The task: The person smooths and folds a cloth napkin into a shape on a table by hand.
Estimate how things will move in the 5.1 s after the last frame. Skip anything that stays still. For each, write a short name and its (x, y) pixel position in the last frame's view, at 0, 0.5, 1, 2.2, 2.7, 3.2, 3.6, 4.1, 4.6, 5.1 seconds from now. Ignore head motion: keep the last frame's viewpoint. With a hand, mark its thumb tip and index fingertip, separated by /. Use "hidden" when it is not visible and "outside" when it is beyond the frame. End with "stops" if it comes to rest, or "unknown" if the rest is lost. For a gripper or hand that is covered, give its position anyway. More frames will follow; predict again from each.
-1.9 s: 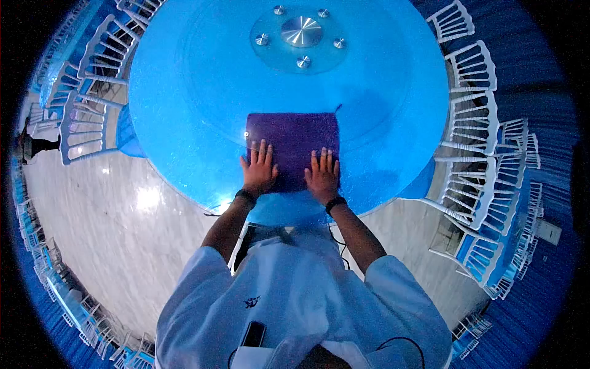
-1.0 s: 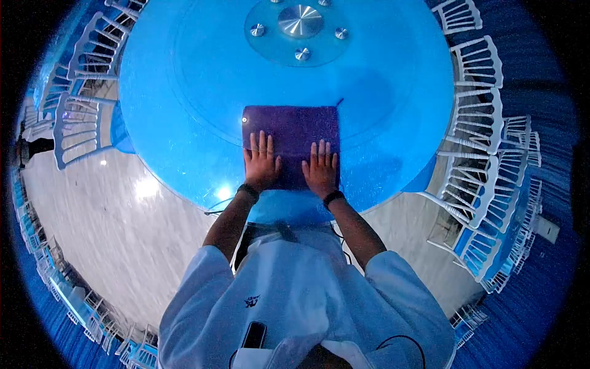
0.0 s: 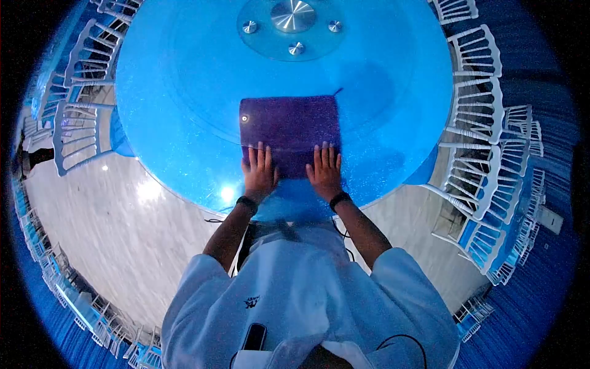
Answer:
purple cloth napkin: (290, 137) (290, 136) (290, 136) (290, 129) (289, 137) (284, 136) (297, 142) (279, 137) (286, 130) (402, 143)
left hand: (276, 169)/(267, 147) (275, 165)/(265, 145) (277, 161)/(271, 138) (280, 148)/(276, 126) (278, 163)/(268, 143) (263, 176)/(261, 155) (279, 178)/(278, 158) (249, 174)/(248, 153) (282, 167)/(268, 147) (384, 163)/(384, 144)
right hand: (309, 166)/(318, 147) (311, 163)/(319, 144) (308, 160)/(315, 141) (305, 146)/(312, 127) (312, 169)/(319, 150) (298, 175)/(305, 157) (312, 181)/(319, 164) (282, 168)/(290, 149) (309, 156)/(312, 139) (398, 176)/(408, 164)

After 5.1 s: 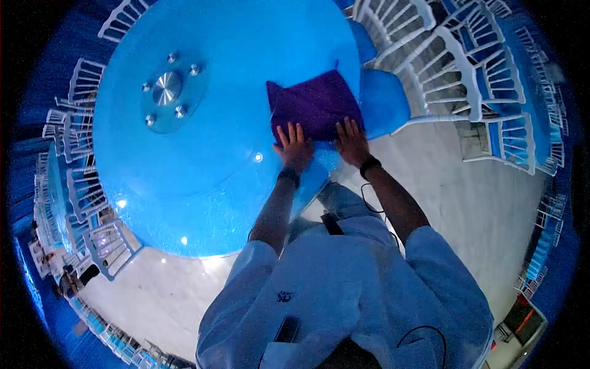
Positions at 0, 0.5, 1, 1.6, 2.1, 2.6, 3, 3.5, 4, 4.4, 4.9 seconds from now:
purple cloth napkin: (314, 109) (246, 176) (258, 141) (289, 112) (210, 185) (243, 175) (312, 134) (261, 209) (292, 166) (295, 153) (238, 196)
left hand: (308, 141)/(296, 125) (258, 215)/(242, 207) (275, 180)/(260, 168) (275, 150)/(266, 135) (217, 216)/(203, 214) (253, 205)/(237, 199) (302, 168)/(291, 154) (254, 236)/(240, 233) (282, 185)/(274, 175) (294, 192)/(287, 181) (256, 233)/(245, 227)
right hand: (336, 141)/(338, 123) (280, 192)/(268, 182) (281, 144)/(275, 130) (304, 151)/(305, 129) unknown

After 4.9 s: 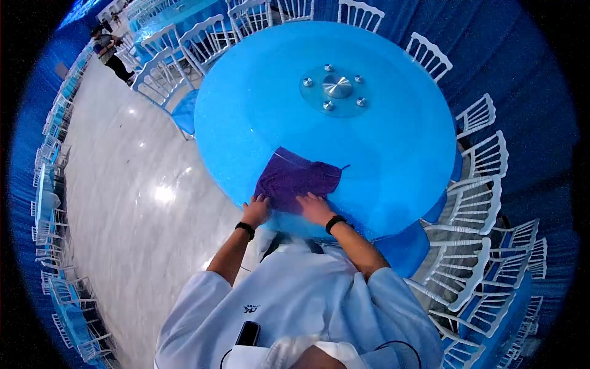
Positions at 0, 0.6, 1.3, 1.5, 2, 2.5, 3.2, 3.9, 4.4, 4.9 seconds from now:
purple cloth napkin: (295, 182) (353, 205) (287, 196) (328, 202) (312, 203) (300, 196) (331, 209) (354, 215) (316, 197) (361, 218)
left hand: (270, 213)/(268, 201) (324, 225)/(325, 216) (283, 212)/(282, 202) (320, 225)/(322, 212) (300, 231)/(299, 221) (294, 227)/(295, 215) (304, 220)/(303, 213) (326, 241)/(330, 239) (289, 211)/(284, 200) (330, 238)/(334, 229)
right hand: (305, 212)/(299, 197) (359, 233)/(364, 226) (305, 229)/(300, 217) (348, 228)/(349, 216) (317, 206)/(321, 193) (323, 211)/(326, 191) (343, 216)/(346, 206) (360, 224)/(369, 215) (330, 218)/(329, 200) (363, 230)/(370, 223)

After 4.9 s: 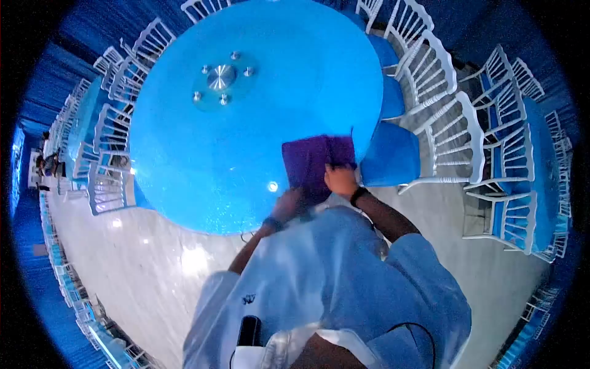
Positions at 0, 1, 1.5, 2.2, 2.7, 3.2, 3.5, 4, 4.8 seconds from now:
purple cloth napkin: (317, 167) (333, 152) (348, 117) (347, 115) (296, 182) (236, 206) (248, 202) (284, 181) (333, 118)
left hand: (304, 205)/(302, 195) (324, 183)/(323, 168) (332, 138)/(326, 120) (331, 136)/(326, 119) (275, 223)/(274, 199) (222, 220)/(215, 207) (236, 207)/(232, 193) (279, 187)/(278, 167) (333, 127)/(318, 106)
right hand: (328, 176)/(330, 165) (342, 158)/(352, 150) (359, 120)/(374, 112) (358, 118)/(371, 110) (303, 186)/(315, 171) (261, 226)/(248, 212) (272, 219)/(269, 204) (301, 196)/(311, 182) (356, 126)/(363, 114)

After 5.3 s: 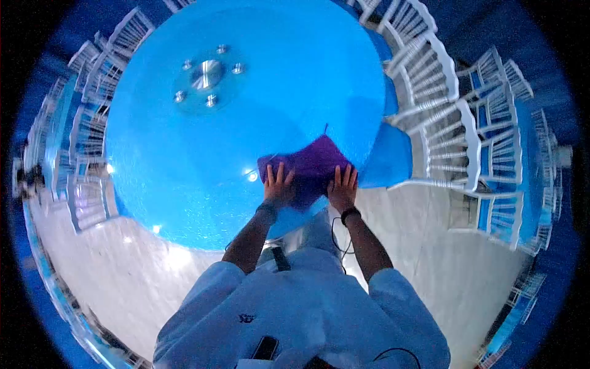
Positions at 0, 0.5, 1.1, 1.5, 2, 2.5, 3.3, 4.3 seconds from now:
purple cloth napkin: (308, 172) (232, 228) (240, 219) (266, 201) (241, 222) (214, 243) (165, 226) (126, 191)
left hand: (294, 188)/(292, 169) (224, 250)/(216, 234) (239, 230)/(234, 214) (270, 234)/(269, 223) (246, 248)/(246, 240) (218, 267)/(208, 258) (166, 256)/(168, 251) (127, 210)/(130, 206)
right hand: (332, 181)/(339, 165) (258, 235)/(256, 215) (266, 221)/(268, 205) (288, 195)/(282, 179) (248, 229)/(240, 207) (219, 253)/(207, 229) (161, 238)/(154, 214) (124, 201)/(123, 178)

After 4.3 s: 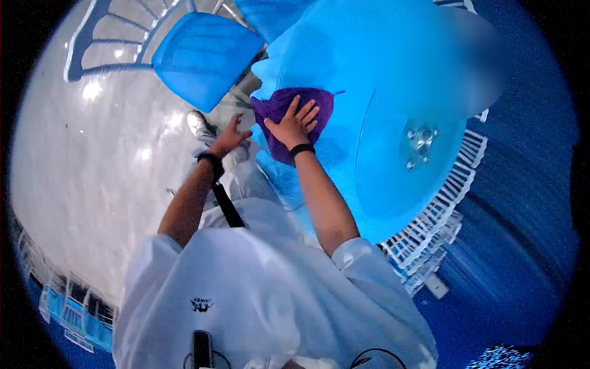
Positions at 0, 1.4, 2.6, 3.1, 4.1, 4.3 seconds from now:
purple cloth napkin: (292, 122) (311, 59) (336, 14) (342, 15) (307, 67) (298, 80)
left hand: (251, 133)/(242, 117) (287, 34)/(276, 45) outside (324, 2)/(325, 3) (263, 94)/(265, 89) (252, 83)/(255, 79)
right hand: (266, 121)/(300, 96) (304, 34)/(330, 43) outside/(357, 4) outside (282, 68)/(316, 50) unknown

